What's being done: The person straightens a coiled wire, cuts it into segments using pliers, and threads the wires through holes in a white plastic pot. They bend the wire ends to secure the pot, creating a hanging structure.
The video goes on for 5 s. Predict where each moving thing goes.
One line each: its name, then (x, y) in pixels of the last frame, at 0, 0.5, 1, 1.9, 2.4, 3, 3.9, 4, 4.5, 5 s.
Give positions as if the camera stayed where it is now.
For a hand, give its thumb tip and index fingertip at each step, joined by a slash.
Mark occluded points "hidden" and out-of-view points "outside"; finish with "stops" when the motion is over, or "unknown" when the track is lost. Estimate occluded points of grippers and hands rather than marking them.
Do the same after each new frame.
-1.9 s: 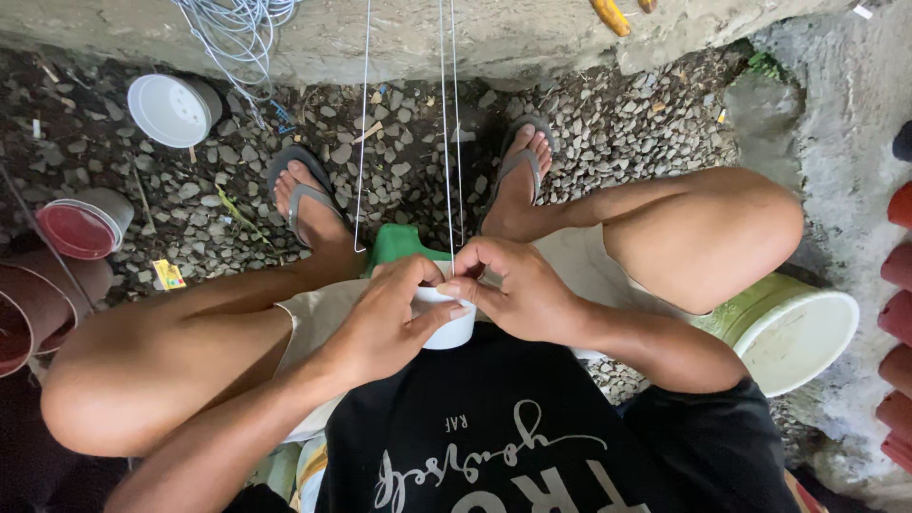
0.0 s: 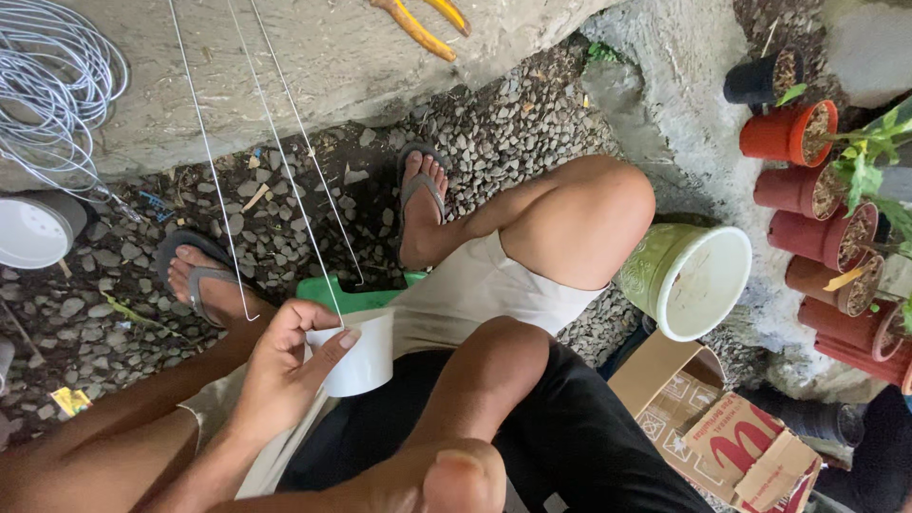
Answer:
small white plastic pot: (356, 355) (367, 346) (358, 332) (357, 329) (357, 331) (353, 331) stops
yellow-handled pliers: (418, 16) (426, 28) (447, 53) (415, 277) (414, 278) (414, 282) stops
three-strand wire hanger: (285, 164) (304, 178) (304, 185) (317, 184) (319, 185) (315, 185) (316, 189) (315, 188) (311, 182) (309, 183)
left hand: (349, 340)/(339, 330) (367, 345)/(363, 325) (357, 341)/(355, 318) (357, 340)/(349, 310) (358, 337)/(353, 312) (356, 337)/(351, 312) (350, 323)/(350, 319) (350, 323)/(347, 319) (349, 316)/(347, 317) (349, 315)/(349, 316)
right hand: outside (388, 31)/(411, 15) (425, 44)/(440, 56) (447, 286)/(409, 284) (446, 290)/(417, 290) (450, 288)/(413, 293) (448, 296)/(416, 298) (445, 298)/(411, 299) (453, 298)/(422, 295) (443, 306)/(422, 299)

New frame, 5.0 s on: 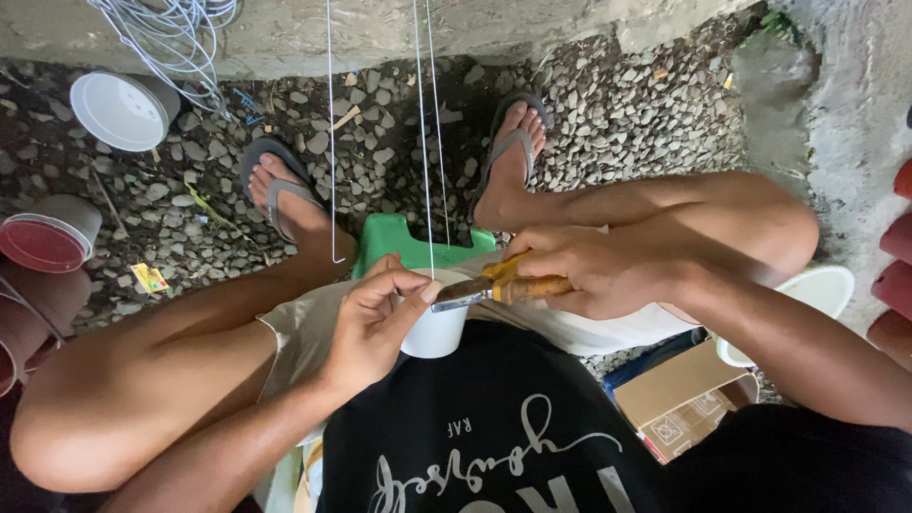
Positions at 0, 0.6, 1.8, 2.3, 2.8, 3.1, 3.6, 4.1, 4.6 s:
small white plastic pot: (432, 319) (433, 319) (431, 317) (432, 318) (435, 319) (435, 320) (433, 322) (432, 326) (418, 335)
yellow-handled pliers: (507, 282) (507, 285) (503, 287) (504, 289) (504, 293) (507, 294) (508, 299) outside (655, 1)
three-strand wire hanger: (423, 143) (424, 141) (427, 146) (428, 146) (431, 147) (436, 147) (424, 146) (425, 109) (393, 96)
left hand: (434, 295)/(434, 295) (435, 295)/(434, 297) (433, 298)/(430, 296) (434, 298)/(432, 298) (436, 300)/(434, 299) (436, 301)/(434, 300) (433, 297)/(430, 300) (438, 307)/(425, 300) (413, 307)/(410, 269)
right hand: (533, 310)/(510, 295) (527, 309)/(509, 295) (523, 306)/(513, 293) (524, 307)/(513, 294) (519, 313)/(518, 297) (522, 314)/(519, 300) (530, 318)/(513, 300) outside (455, 150)/(476, 131)

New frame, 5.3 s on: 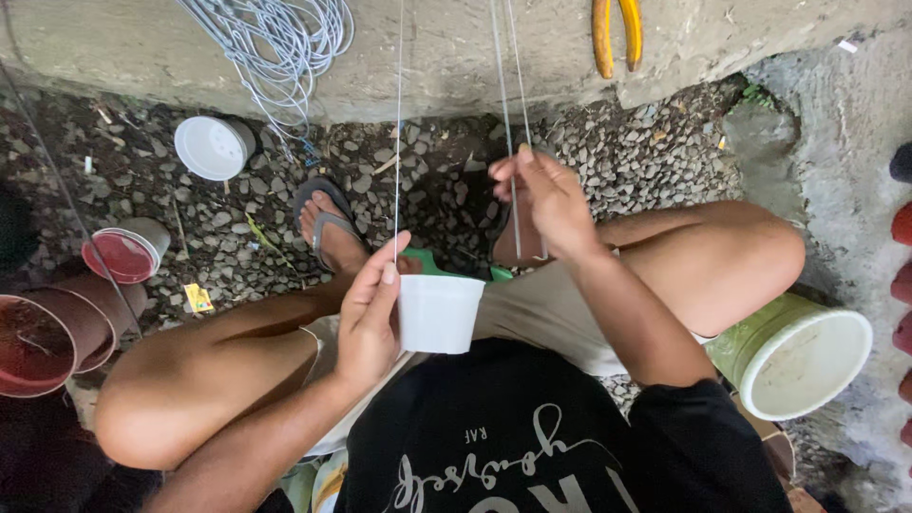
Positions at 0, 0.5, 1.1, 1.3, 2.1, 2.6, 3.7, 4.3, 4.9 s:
small white plastic pot: (437, 312) (431, 317) (470, 304) (467, 300) (453, 297) (453, 297) (468, 291) (466, 297) (460, 308)
three-strand wire hanger: (504, 131) (475, 145) (482, 145) (489, 148) (472, 181) (462, 185) (478, 177) (476, 179) (457, 186)
left hand: (392, 273)/(408, 240) (383, 266)/(409, 252) (455, 294)/(450, 273) (455, 297)/(448, 289) (440, 299)/(447, 280) (448, 299)/(440, 277) (409, 272)/(392, 234) (426, 258)/(420, 241) (466, 310)/(449, 294)
right hand: (522, 154)/(501, 178) (475, 258)/(461, 272) (488, 243)/(485, 264) (496, 242)/(481, 261) (484, 279)/(473, 251) (472, 287)/(463, 252) (488, 282)/(486, 275) (482, 286)/(480, 280) (463, 286)/(464, 281)

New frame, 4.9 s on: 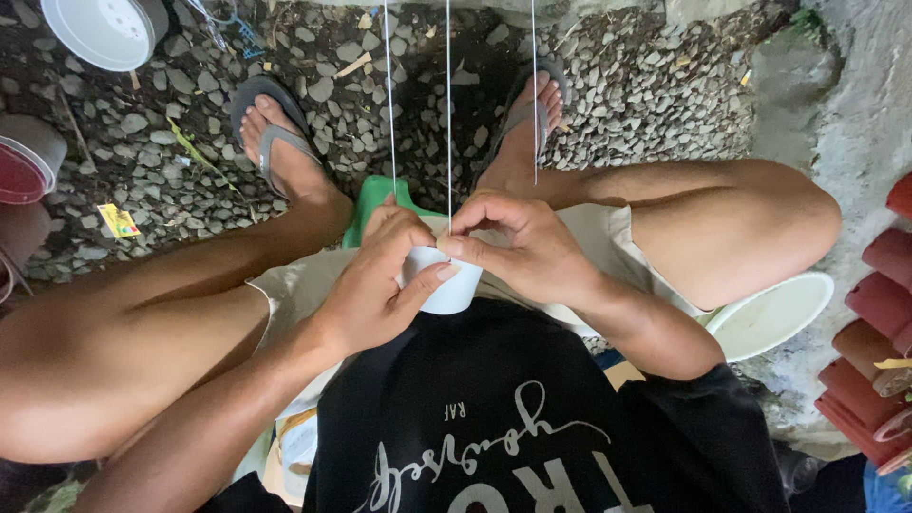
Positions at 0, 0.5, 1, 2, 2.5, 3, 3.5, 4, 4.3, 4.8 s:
small white plastic pot: (443, 271) (443, 269) (437, 262) (433, 262) (433, 261) (434, 263) (434, 264) (438, 257) (445, 250) (449, 253)
three-strand wire hanger: (449, 114) (440, 116) (438, 95) (433, 96) (436, 88) (437, 89) (434, 87) (443, 83) (454, 87) (454, 89)
left hand: (449, 273)/(430, 254) (441, 270)/(424, 262) (436, 269)/(417, 261) (433, 272)/(416, 248) (434, 272)/(419, 247) (433, 265)/(424, 244) (431, 244)/(422, 244) (434, 240)/(426, 237) (449, 259)/(439, 227) (446, 236)/(445, 234)

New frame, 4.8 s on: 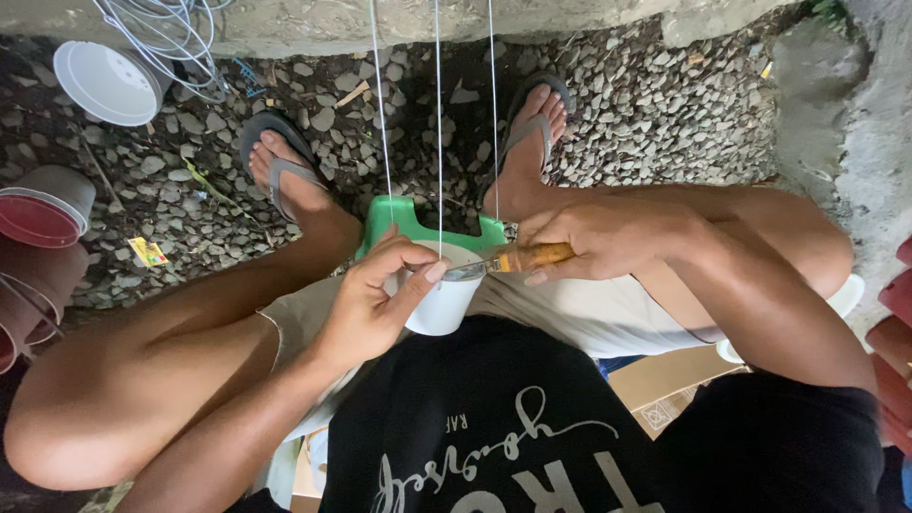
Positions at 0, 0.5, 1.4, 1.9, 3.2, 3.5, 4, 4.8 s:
small white plastic pot: (442, 291) (440, 294) (457, 279) (446, 283) (442, 288) (440, 287) stops
yellow-handled pliers: (514, 258) (514, 258) (536, 251) (559, 260) (517, 248) (513, 249) stops
left hand: (437, 275)/(437, 272) (437, 268)/(430, 267) (453, 290)/(450, 265) (446, 297)/(441, 267) (431, 296)/(440, 261) (436, 272)/(442, 261) (434, 266)/(437, 261) (436, 265)/(438, 258)
right hand: (533, 287)/(524, 270) (538, 282)/(535, 269) (479, 308)/(501, 251) (572, 283)/(552, 251) (536, 267)/(513, 265) (537, 265)/(511, 264) stops

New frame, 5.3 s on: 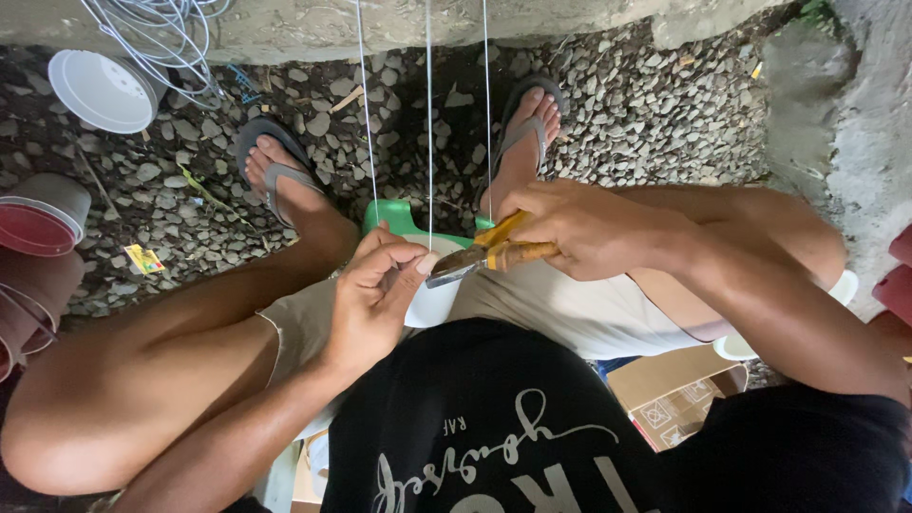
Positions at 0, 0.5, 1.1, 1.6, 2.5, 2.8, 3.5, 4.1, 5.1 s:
small white plastic pot: (432, 286) (431, 286) (431, 286) (434, 290) (433, 303) (431, 312) (404, 325) (438, 318) (430, 315)
yellow-handled pliers: (500, 251) (500, 253) (500, 251) (501, 259) outside (641, 59) stops
three-strand wire hanger: (430, 128) (435, 128) (438, 128) (438, 132) (440, 82) (419, 109) (406, 128) (446, 154) (427, 143)
left hand: (429, 264)/(431, 260) (431, 264)/(430, 261) (429, 265)/(429, 264) (432, 267)/(431, 266) (442, 295)/(435, 272) (427, 299)/(417, 280) (362, 280)/(366, 277) (438, 319)/(435, 304) (454, 330)/(430, 303)
right hand: (534, 257)/(500, 262) (517, 266)/(496, 265) (521, 261)/(507, 260) (531, 258)/(511, 263) outside (515, 172)/(531, 145) (456, 297)/(451, 289) (458, 304)/(456, 288) (441, 297)/(448, 285)

